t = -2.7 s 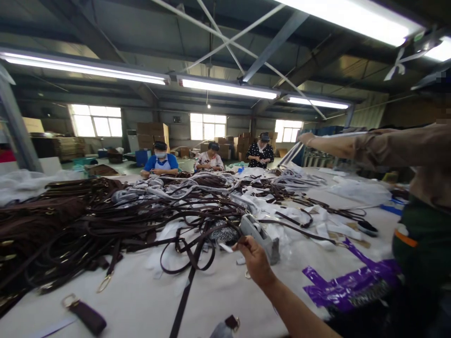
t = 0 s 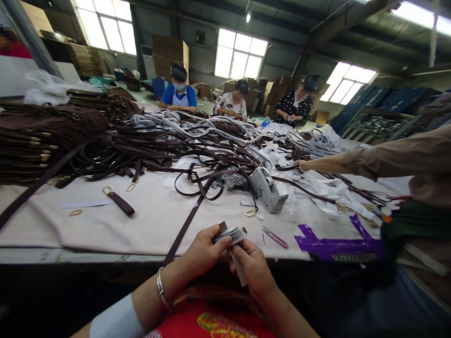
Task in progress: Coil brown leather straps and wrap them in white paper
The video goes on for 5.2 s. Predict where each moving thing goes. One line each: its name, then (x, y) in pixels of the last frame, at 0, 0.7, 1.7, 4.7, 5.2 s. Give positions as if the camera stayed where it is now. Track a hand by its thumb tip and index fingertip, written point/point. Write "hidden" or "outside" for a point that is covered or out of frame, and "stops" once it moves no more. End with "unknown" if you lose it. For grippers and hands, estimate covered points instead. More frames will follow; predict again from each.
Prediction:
coiled strap in white wrapping: (230, 236) (228, 273) (230, 299) hidden hidden
short white paper strip: (237, 266) (237, 279) (232, 300) hidden hidden
left hand: (231, 238)/(229, 242) (236, 277)/(234, 285) (232, 311)/(232, 314) unknown
right hand: (231, 244)/(229, 251) (245, 281)/(236, 284) (233, 292)/(225, 276) unknown

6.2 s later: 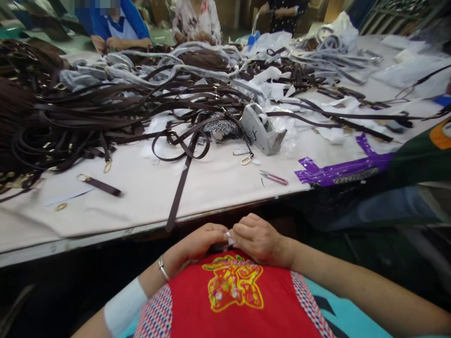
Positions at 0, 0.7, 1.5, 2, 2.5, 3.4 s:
coiled strap in white wrapping: (228, 240) (236, 230) (220, 199) (209, 177) (203, 179) (207, 179)
short white paper strip: (230, 238) (231, 235) (221, 205) (215, 184) (215, 190) (216, 192)
right hand: (234, 244)/(235, 241) (288, 116)/(285, 121) (277, 135)/(278, 139) (247, 179)/(245, 187) (218, 187)/(226, 198) (218, 192)/(224, 196)

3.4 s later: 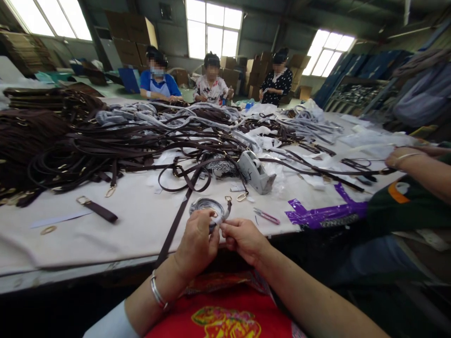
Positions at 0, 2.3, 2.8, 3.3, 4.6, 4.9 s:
long white-sleeved strap with gold clasp: hidden (221, 124) (213, 123) (222, 141) (226, 233) (233, 232)
left hand: (213, 227)/(215, 215) (200, 133)/(201, 131) (201, 116)/(198, 117) (207, 146)/(207, 153) (215, 185)/(221, 195) (231, 231)/(230, 229)

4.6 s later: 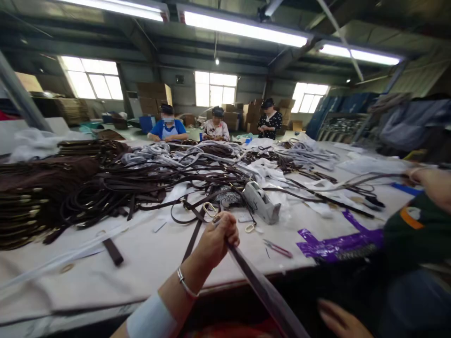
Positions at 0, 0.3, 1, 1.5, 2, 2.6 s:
long white-sleeved strap with gold clasp: (241, 261) (248, 263) (246, 270) (246, 272) (253, 277) (261, 288)
left hand: (229, 216)/(234, 225) (246, 260)/(244, 259) (243, 270)/(242, 271) (234, 273)/(237, 276) (244, 279)/(245, 276) (263, 297)/(259, 311)
right hand: (301, 291)/(296, 280) (241, 270)/(250, 289) (260, 278)/(253, 274) (264, 277)/(254, 266) (266, 274)/(254, 263) (265, 273)/(256, 262)

